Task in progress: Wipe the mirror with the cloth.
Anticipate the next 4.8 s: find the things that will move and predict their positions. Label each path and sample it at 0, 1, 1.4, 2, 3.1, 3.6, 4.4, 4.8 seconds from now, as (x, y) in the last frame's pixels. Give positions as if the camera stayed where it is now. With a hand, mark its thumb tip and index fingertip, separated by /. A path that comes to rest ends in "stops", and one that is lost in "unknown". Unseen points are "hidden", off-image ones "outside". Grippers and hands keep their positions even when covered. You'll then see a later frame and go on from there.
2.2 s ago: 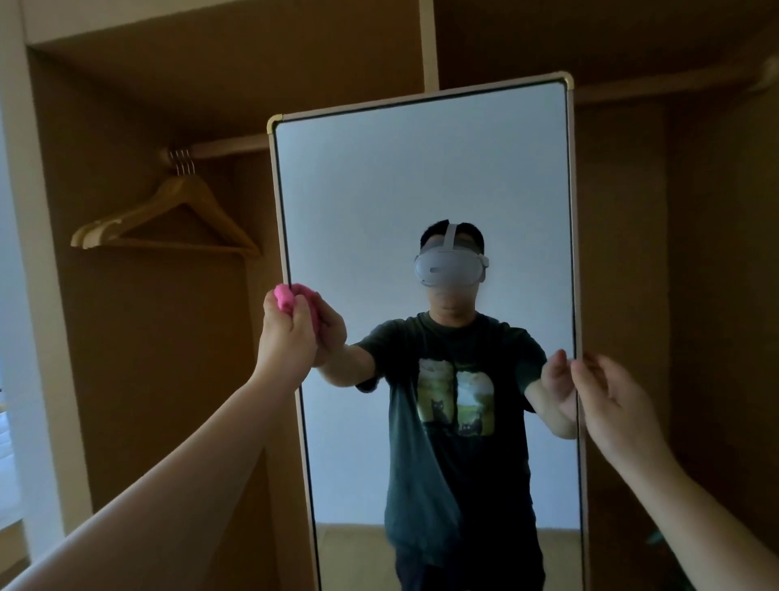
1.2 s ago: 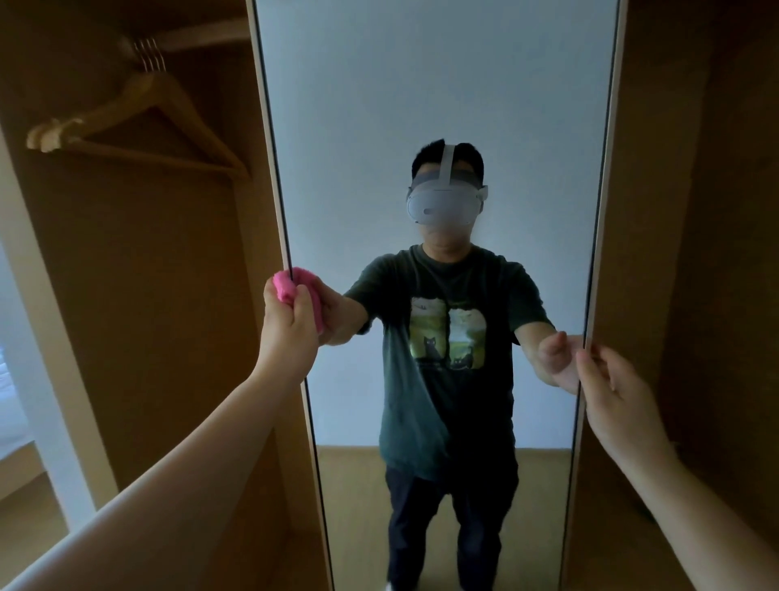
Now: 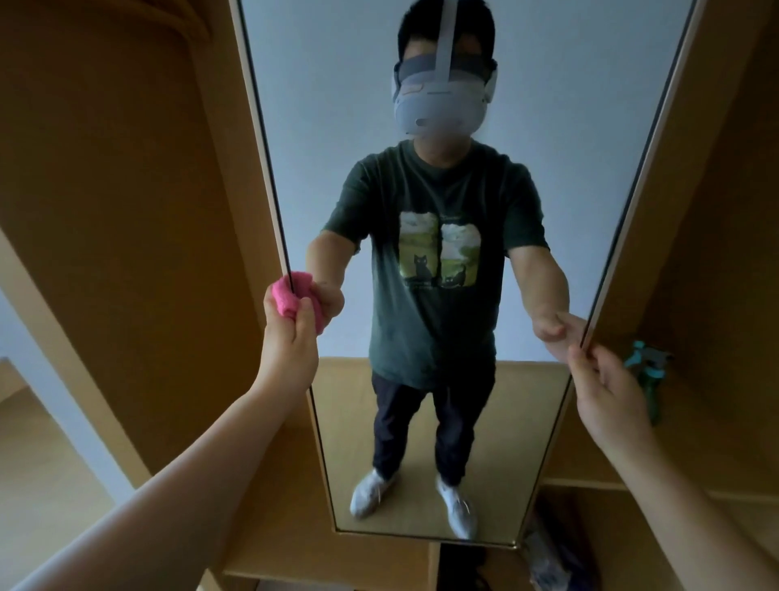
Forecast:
pink cloth: (286, 300) (301, 371) (305, 390) (311, 419) (321, 465) (322, 484) (328, 516) (323, 535)
framed full-length mirror: (444, 250) (445, 284) (417, 405) stops
left hand: (299, 300)/(301, 279) (312, 375)/(316, 351) (315, 397)/(313, 371) (322, 426)/(318, 403) (328, 476)/(323, 451) (327, 494)/(327, 469) (334, 528)/(337, 506) (322, 557)/(325, 521)
right hand: (576, 347)/(561, 362) (548, 417)/(548, 412) (544, 434)/(550, 428) (537, 459)/(552, 445) (531, 516)/(541, 490) (522, 542)/(533, 517) (509, 576)/(514, 551) (465, 589)/(466, 568)

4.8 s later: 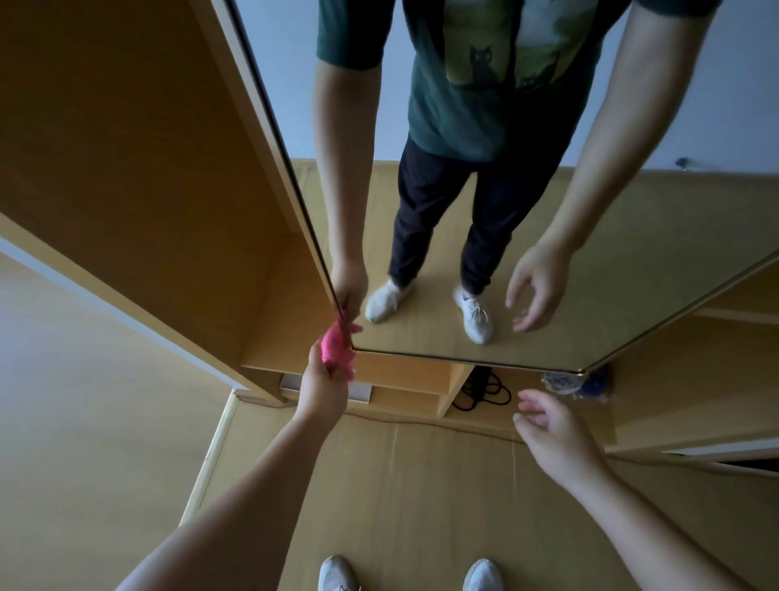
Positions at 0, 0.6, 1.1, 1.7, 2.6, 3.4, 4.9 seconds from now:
pink cloth: (337, 350) (347, 410) (363, 374) (452, 388) (543, 404) (651, 278) hidden
left hand: (337, 371)/(339, 335) (328, 406)/(336, 384) (328, 300)/(334, 309) (330, 301)/(337, 307) (339, 328)/(343, 343) (681, 440)/(644, 113) unknown
right hand: (514, 415)/(515, 392) (352, 407)/(353, 399) (373, 374)/(369, 349) (465, 383)/(460, 360) (550, 410)/(563, 389) (688, 254)/(701, 173) unknown

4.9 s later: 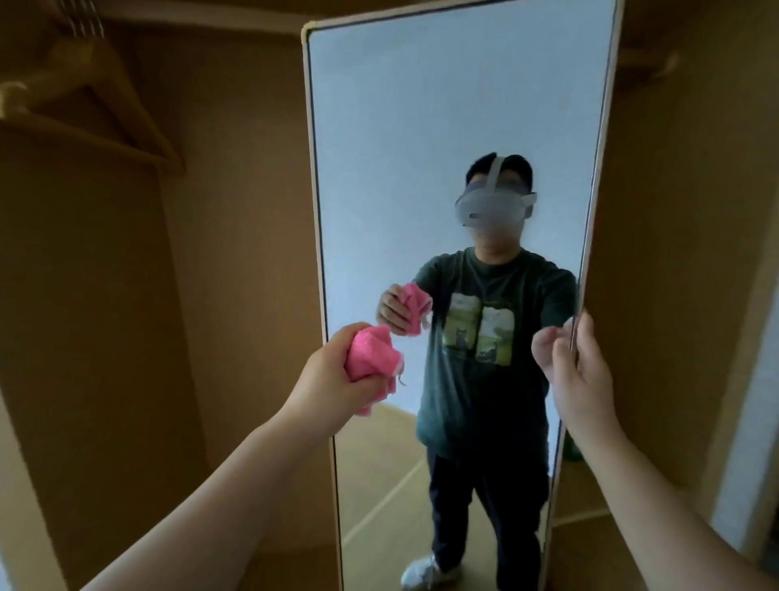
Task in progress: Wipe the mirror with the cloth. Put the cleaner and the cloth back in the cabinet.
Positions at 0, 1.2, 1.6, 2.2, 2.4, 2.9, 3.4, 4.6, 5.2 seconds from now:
pink cloth: (372, 359) (336, 349) (321, 353) (311, 368) (316, 372) (455, 390) (570, 399) (533, 417) (535, 434)
framed full-length mirror: (453, 299) (442, 317) (422, 318) (408, 316) (405, 315) (416, 375) stops
green spray bottle: (572, 447) (572, 447) (572, 447) (572, 447) (572, 447) (572, 447) (572, 447) (568, 430) (561, 426)
left hand: (386, 382)/(386, 338) (348, 364)/(344, 321) (331, 372)/(326, 331) (318, 385)/(314, 342) (323, 390)/(320, 350) (468, 412)/(459, 362) (587, 415)/(566, 373) (549, 430)/(522, 404) (552, 450)/(524, 414)
right hand: (558, 338)/(579, 310) (435, 362)/(485, 304) (409, 339)/(452, 286) (393, 334)/(435, 277) (398, 335)/(434, 277) (521, 370)/(526, 323) (639, 387)/(636, 350) (573, 410)/(574, 411) (569, 404)/(564, 400)

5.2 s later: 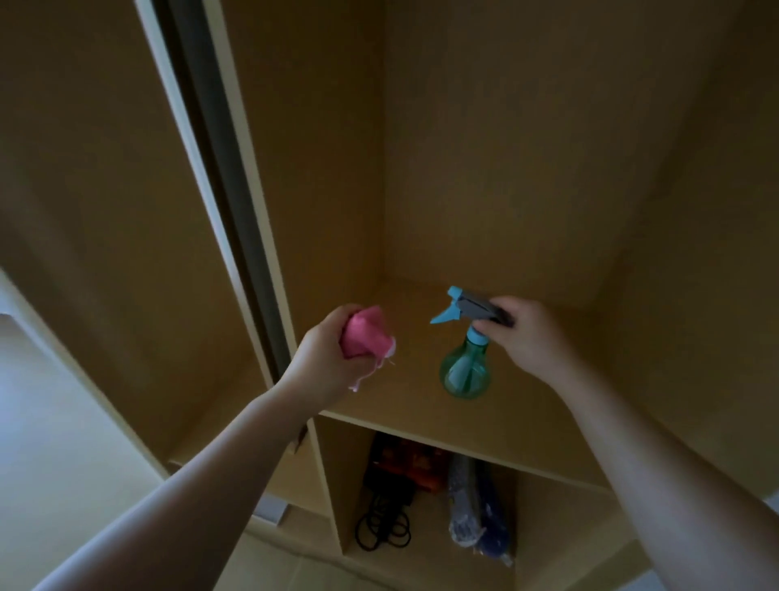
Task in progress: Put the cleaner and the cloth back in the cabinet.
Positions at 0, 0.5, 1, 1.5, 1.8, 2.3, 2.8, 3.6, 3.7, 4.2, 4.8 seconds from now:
pink cloth: (368, 338) (79, 386) outside (12, 365) (51, 383) (145, 475) (215, 513) (238, 507) stops
green spray bottle: (466, 349) (215, 393) (39, 420) (86, 381) (77, 413) (168, 512) (260, 536) (293, 521) (295, 509) stops
left hand: (379, 363)/(370, 311) (99, 418)/(85, 351) outside (20, 387)/(20, 341) (52, 403)/(60, 359) (142, 491)/(152, 458) (215, 525)/(219, 503) (240, 518)/(240, 499) (241, 519)/(240, 500) (244, 520)/(245, 500) (238, 525)/(240, 498)
right hand: (473, 324)/(471, 317) (218, 353)/(211, 340) (40, 384)/(43, 373) (103, 356)/(99, 349) (115, 397)/(104, 383) (190, 505)/(179, 495) (270, 528)/(276, 518) (301, 518)/(319, 502) (300, 529)/(315, 512) (292, 544)/(301, 522) (245, 530)/(247, 515)

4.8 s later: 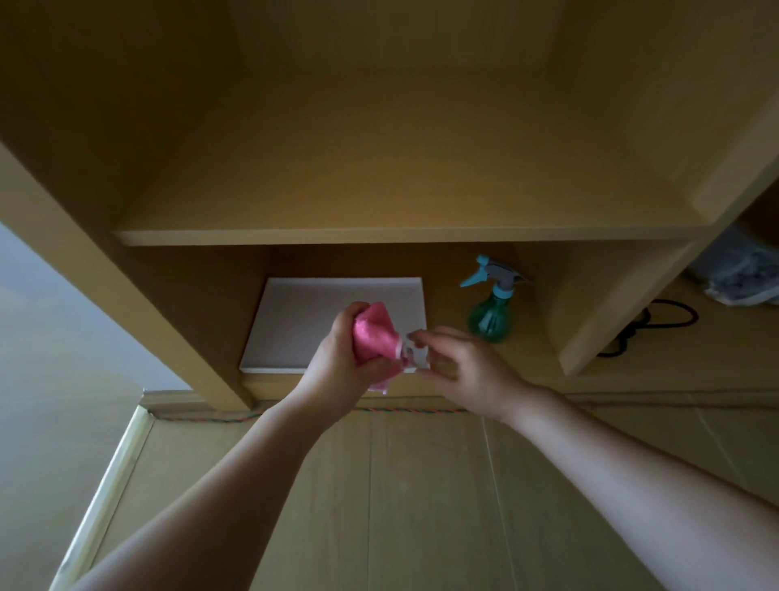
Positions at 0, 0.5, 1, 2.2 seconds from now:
pink cloth: (381, 342) (369, 342) (338, 339) (341, 339)
left hand: (397, 364)/(374, 307) (347, 370)/(343, 307) (337, 330)/(342, 309) (318, 355)/(316, 336)
right hand: (415, 372)/(402, 341) (391, 351)/(385, 324) (363, 338)/(350, 342) (380, 355)/(376, 336)

